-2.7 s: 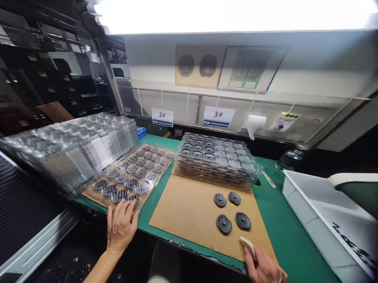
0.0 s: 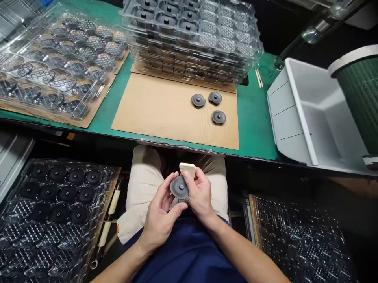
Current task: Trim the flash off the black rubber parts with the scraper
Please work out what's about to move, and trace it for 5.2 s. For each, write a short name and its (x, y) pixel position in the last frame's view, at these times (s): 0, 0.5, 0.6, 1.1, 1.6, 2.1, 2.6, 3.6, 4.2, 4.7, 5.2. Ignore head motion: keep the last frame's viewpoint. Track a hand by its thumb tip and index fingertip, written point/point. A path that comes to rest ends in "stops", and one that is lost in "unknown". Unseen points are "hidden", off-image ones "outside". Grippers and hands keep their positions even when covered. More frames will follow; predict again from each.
black oval rubber part: (180, 188) (165, 187) (167, 187) (170, 191) (170, 194) (170, 197) (171, 202) (175, 201) (173, 191) (171, 194) (164, 181)
cream flat scraper: (188, 171) (194, 173) (191, 183) (187, 200) (187, 198) (188, 191) (179, 194) (175, 199) (178, 184) (176, 186) (179, 182)
left hand: (185, 200)/(174, 174) (166, 198)/(161, 169) (167, 199)/(162, 169) (159, 193)/(163, 172) (160, 183)/(172, 177) (162, 186)/(173, 179) (162, 187)/(175, 181) (170, 180)/(186, 184) (165, 178)/(177, 176) (164, 178)/(178, 180) (156, 184)/(159, 167)
right hand: (184, 172)/(183, 172) (197, 176)/(190, 177) (194, 190)/(185, 187) (189, 201)/(191, 209) (188, 199)/(193, 207) (190, 196)/(191, 201) (188, 200)/(183, 193) (187, 198)/(180, 193) (184, 187)/(184, 187) (183, 190)/(181, 187) (184, 187)/(189, 195)

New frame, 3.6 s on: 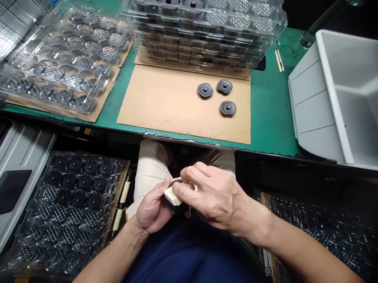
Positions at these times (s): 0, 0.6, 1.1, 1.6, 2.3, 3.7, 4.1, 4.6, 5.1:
black oval rubber part: (176, 197) (174, 187) (172, 189) (165, 176) (155, 171) (154, 182) (160, 184) (158, 184) (162, 184)
cream flat scraper: (175, 194) (179, 179) (177, 181) (180, 178) (173, 179) (171, 190) (178, 177) (176, 179) (175, 181)
left hand: (171, 175)/(188, 180) (166, 173)/(179, 171) (166, 173)/(180, 176) (157, 178)/(161, 161) (156, 187)/(145, 158) (143, 190)/(145, 164) (149, 189)/(155, 166) (144, 177)/(157, 165) (149, 173)/(162, 165)
right hand: (188, 195)/(180, 188) (185, 183)/(186, 183) (184, 186)/(183, 183) (185, 182)/(190, 191) (173, 185)/(182, 197) (179, 193)/(190, 202) (182, 186)/(190, 192) (180, 186)/(188, 195) (181, 189)/(189, 195)

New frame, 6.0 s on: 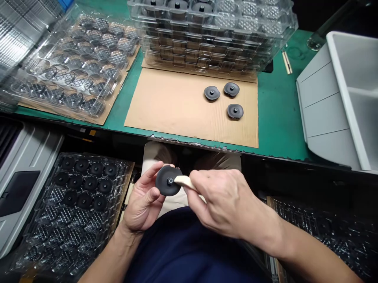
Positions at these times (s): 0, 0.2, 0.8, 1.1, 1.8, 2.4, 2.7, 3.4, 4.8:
black oval rubber part: (169, 181) (170, 187) (168, 179) (164, 179) (176, 186) (189, 179) (191, 186) (187, 174) (198, 182)
cream flat scraper: (185, 182) (179, 181) (177, 194) (179, 187) (218, 121) stops
left hand: (161, 188)/(161, 165) (156, 181)/(167, 169) (164, 190)/(158, 164) (161, 191)/(152, 163) (180, 191)/(181, 168) (199, 182)/(192, 159) (195, 170)/(199, 173) (184, 167)/(184, 158) (190, 193)/(199, 190)
right hand: (189, 190)/(196, 196) (188, 190)/(194, 195) (181, 194)/(191, 202) (182, 192)/(192, 200) (216, 125)/(226, 134) (218, 125)/(222, 131) stops

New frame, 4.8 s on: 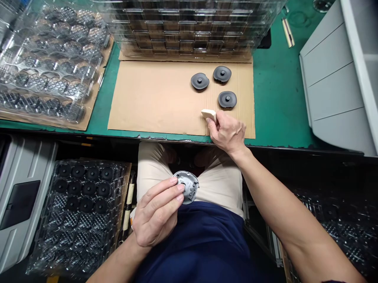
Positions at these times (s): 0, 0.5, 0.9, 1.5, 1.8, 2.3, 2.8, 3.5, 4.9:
black oval rubber part: (185, 187) (184, 180) (183, 180) stops
left hand: (178, 198)/(184, 198) (172, 187)/(175, 182) (173, 186)/(177, 181) (174, 185)/(178, 178) stops

